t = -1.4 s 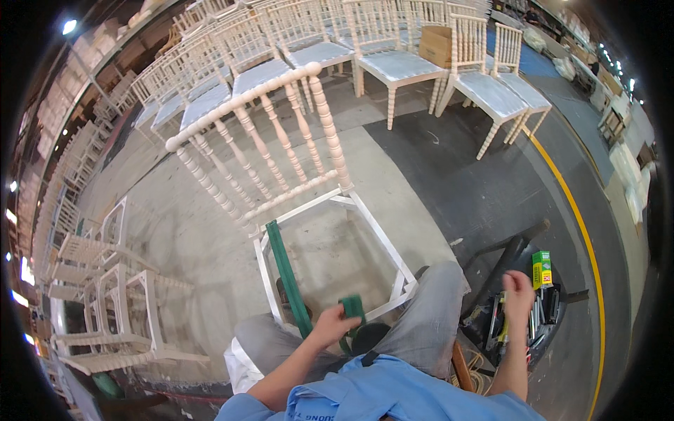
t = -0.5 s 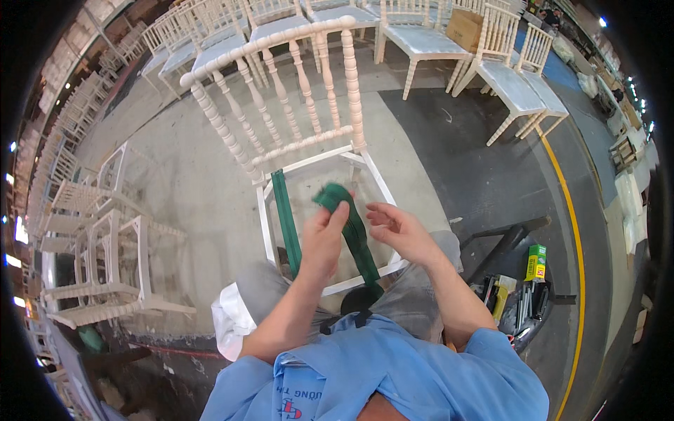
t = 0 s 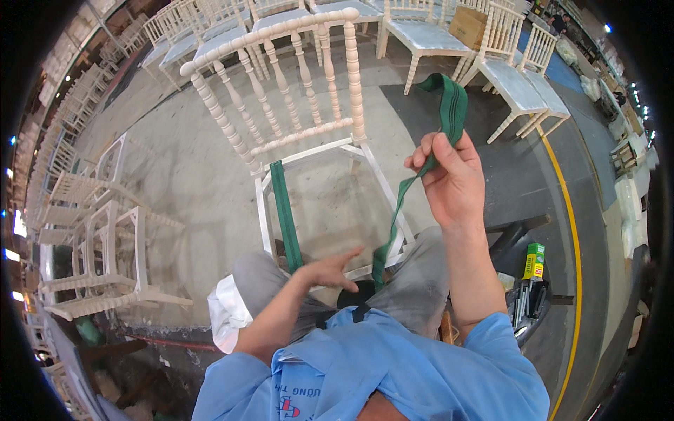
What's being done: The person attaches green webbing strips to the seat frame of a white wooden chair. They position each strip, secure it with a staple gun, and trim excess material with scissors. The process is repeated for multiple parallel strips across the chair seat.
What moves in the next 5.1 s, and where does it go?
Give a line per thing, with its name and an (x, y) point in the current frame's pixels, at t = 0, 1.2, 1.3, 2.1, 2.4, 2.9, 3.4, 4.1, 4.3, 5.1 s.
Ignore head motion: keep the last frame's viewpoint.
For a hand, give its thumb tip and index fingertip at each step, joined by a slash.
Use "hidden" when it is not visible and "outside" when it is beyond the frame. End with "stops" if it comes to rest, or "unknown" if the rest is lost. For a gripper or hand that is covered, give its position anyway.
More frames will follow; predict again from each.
green webbing strip: (434, 158) (392, 198) (391, 201) (363, 249) (360, 249) (357, 243) (360, 198) (359, 206) (362, 208) (357, 212)
left hand: (358, 288)/(364, 243) (363, 290)/(359, 281) (362, 274)/(360, 265) (358, 236)/(361, 237) (349, 230)/(349, 232) (354, 223)/(348, 216) (339, 148)/(338, 151) (339, 144)/(337, 144) (339, 155)/(338, 146) (337, 160)/(337, 146)
right hand: (443, 136)/(437, 138) (398, 145)/(383, 155) (393, 157)/(378, 166) (367, 231)/(366, 229) (366, 231)/(365, 222) (364, 221)/(363, 212) (368, 211)/(374, 193) (349, 161)/(347, 147) (349, 160)/(347, 146) (345, 155)/(346, 148)

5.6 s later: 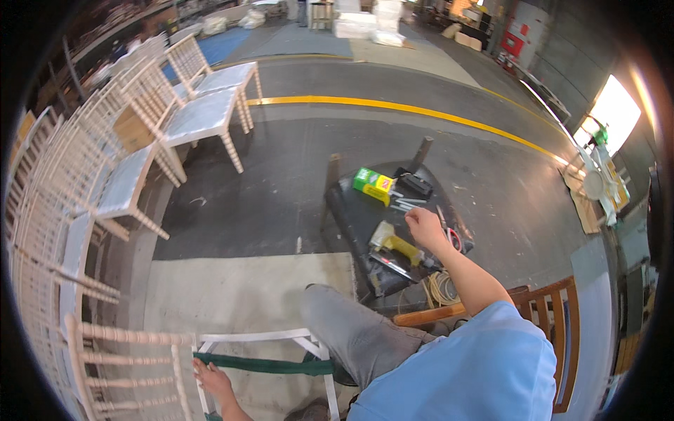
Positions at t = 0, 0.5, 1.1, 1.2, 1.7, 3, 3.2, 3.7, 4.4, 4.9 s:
green webbing strip: (263, 366) (300, 349) (314, 366) (313, 366) (263, 357) (260, 363) (266, 354) (270, 352) (264, 353) (258, 362)
yellow staple gun: (392, 248) (391, 249) (380, 237) (369, 240) (220, 332) (199, 355) (199, 356) (201, 361) (200, 359) (251, 332)
left hand: (211, 365)/(194, 358) (209, 359)/(188, 352) (207, 358)/(191, 355) (208, 358)/(192, 356) (217, 358)/(200, 354) (214, 360)/(198, 361) (224, 355)/(222, 356) (226, 352)/(229, 352) (224, 351)/(228, 352) (261, 360)/(268, 353)
right hand: (401, 218)/(403, 217) (389, 257)/(391, 243) (359, 248)/(360, 225) (344, 252)/(342, 230) (214, 330)/(222, 324) (194, 358)/(200, 354) (195, 358)/(201, 356) (198, 364)/(205, 359) (197, 359)/(202, 355) (248, 338)/(250, 325)

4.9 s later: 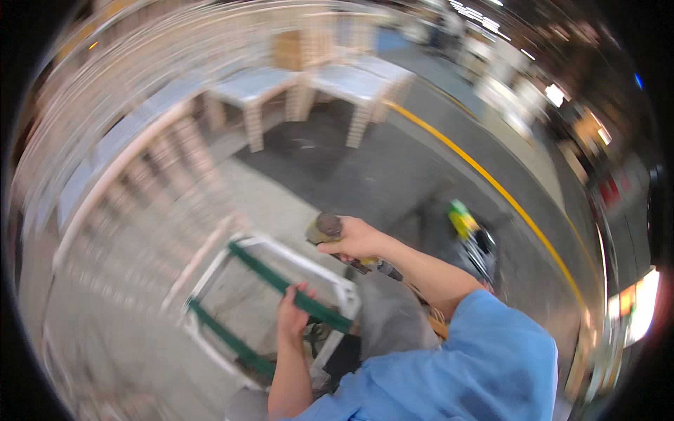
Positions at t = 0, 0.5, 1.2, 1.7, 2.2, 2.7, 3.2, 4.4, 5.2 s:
green webbing strip: (284, 286) hidden hidden hidden (287, 292) (261, 274) (266, 273) (264, 272) (261, 281)
yellow staple gun: (339, 242) (465, 274) (450, 271) (448, 266) (456, 269) stops
left hand: (290, 286)/(299, 284) (341, 307)/(355, 314) (349, 296)/(363, 304) (337, 297)/(353, 303) (319, 313)/(337, 319) (343, 329)/(346, 332) (318, 306)/(304, 314) (326, 301)/(305, 316) (325, 308)/(311, 317)
right hand: (323, 249)/(328, 242) (450, 263)/(447, 267) (445, 264)/(447, 263) (445, 263)/(448, 258) (386, 248)/(384, 247) (288, 301)/(291, 310) (323, 305)/(328, 313) (326, 292)/(310, 303) (314, 283)/(304, 292)

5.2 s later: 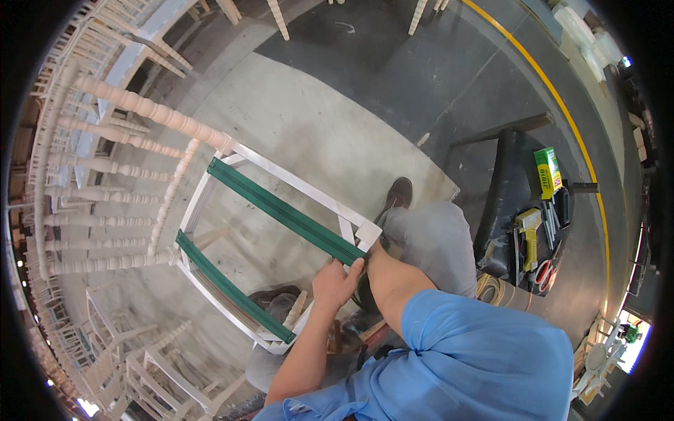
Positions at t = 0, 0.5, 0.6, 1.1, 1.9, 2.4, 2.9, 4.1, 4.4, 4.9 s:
green webbing strip: (286, 214) (285, 229) (285, 228) (265, 233) (278, 205) (275, 200) (279, 193) (289, 176) (288, 175) (278, 194)
yellow staple gun: (528, 238) (528, 238) (528, 238) (528, 238) (528, 238) (518, 233) (534, 236) (368, 248) (368, 249) (489, 273)
left hand: (362, 261)/(345, 265) (347, 273)/(349, 268) (335, 264)/(342, 263) (345, 235)/(357, 240) (334, 202)/(346, 201) (326, 195)/(337, 191) (337, 192)/(348, 189) (344, 199)/(350, 197) (343, 198)/(349, 196) (333, 218)/(336, 226)
right hand: (355, 212)/(342, 222) (343, 216)/(336, 227) (340, 219)/(334, 229) (322, 227)/(323, 235) (358, 269)/(358, 270) (517, 253)/(525, 242) (525, 246)/(537, 214) (354, 259)/(362, 245) (358, 261)/(364, 250) (485, 272)/(483, 259)

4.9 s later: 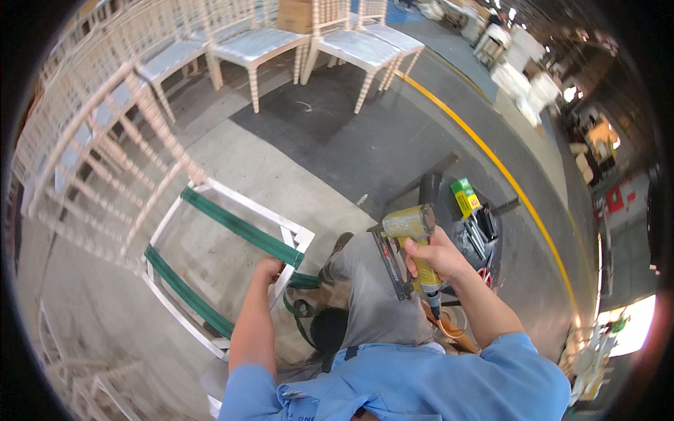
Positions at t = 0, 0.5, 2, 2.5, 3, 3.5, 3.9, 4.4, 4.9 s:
green webbing strip: (242, 228) (243, 229) (231, 228) (241, 226) (261, 235) (280, 247) (277, 249) (260, 241) (267, 241)
yellow staple gun: (409, 244) (413, 256) (309, 263) (416, 235) (455, 245) stops
red-handled scissors: (485, 277) (485, 277) (485, 277) (485, 277) (485, 277) (487, 268) (484, 274) (487, 221) (364, 221)
left hand: (286, 252)/(288, 260) (305, 269)/(293, 265) (270, 250)/(279, 248) (286, 262)/(285, 259) (298, 269)/(285, 259) (292, 270)/(280, 263) (299, 274)/(289, 269) (290, 291)/(286, 288) (271, 269)/(278, 272)
right hand: (403, 242)/(403, 239) (405, 256)/(400, 252) (297, 268)/(301, 258) (394, 234)/(396, 233) (441, 234)/(444, 245) (470, 274)/(480, 270) (475, 280)/(485, 276) (465, 220)/(471, 209) (352, 243)/(346, 219)

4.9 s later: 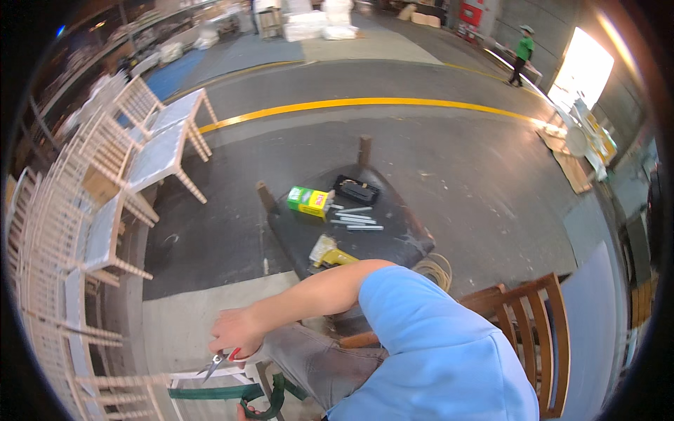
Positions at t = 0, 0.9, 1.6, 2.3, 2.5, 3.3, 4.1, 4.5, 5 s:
long green webbing length: hidden hidden (276, 415) (282, 402) (274, 410) outside outside outside outside
red-handled scissors: (221, 359) (255, 370) (311, 287) (387, 248) (393, 250) (393, 250) (393, 250) (393, 250) hidden
left hand: (241, 401)/(247, 397) (239, 398)/(248, 398) (266, 414)/(274, 415) (271, 401)/(272, 402) (258, 414)/(263, 409) outside outside stops
right hand: (242, 364)/(224, 353) (265, 360)/(254, 364) (310, 297)/(314, 274) (385, 248)/(389, 239) (297, 315)/(288, 295) outside outside outside outside

